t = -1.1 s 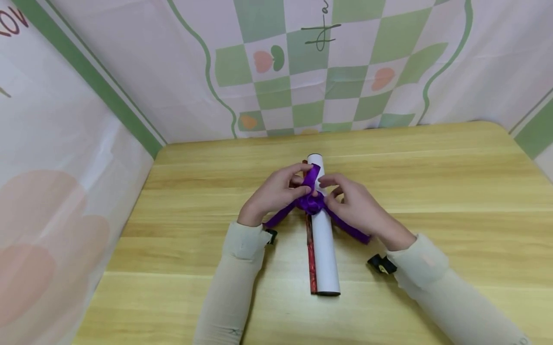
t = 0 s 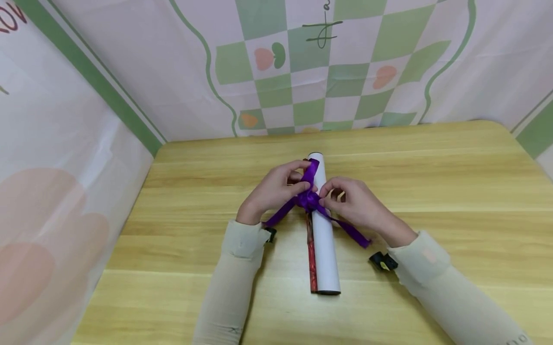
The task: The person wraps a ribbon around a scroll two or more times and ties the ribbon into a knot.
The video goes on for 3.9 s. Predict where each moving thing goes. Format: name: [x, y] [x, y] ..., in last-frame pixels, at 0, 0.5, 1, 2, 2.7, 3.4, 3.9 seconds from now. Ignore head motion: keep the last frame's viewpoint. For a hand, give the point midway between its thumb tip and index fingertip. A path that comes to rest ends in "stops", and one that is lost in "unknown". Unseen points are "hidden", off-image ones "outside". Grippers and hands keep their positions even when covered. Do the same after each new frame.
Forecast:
left hand: [324, 175] [323, 173] [327, 174] [311, 175] [304, 197] [294, 196] [291, 196]
right hand: [332, 200] [331, 201] [331, 190] [350, 184] [368, 191] [375, 195] [379, 195]

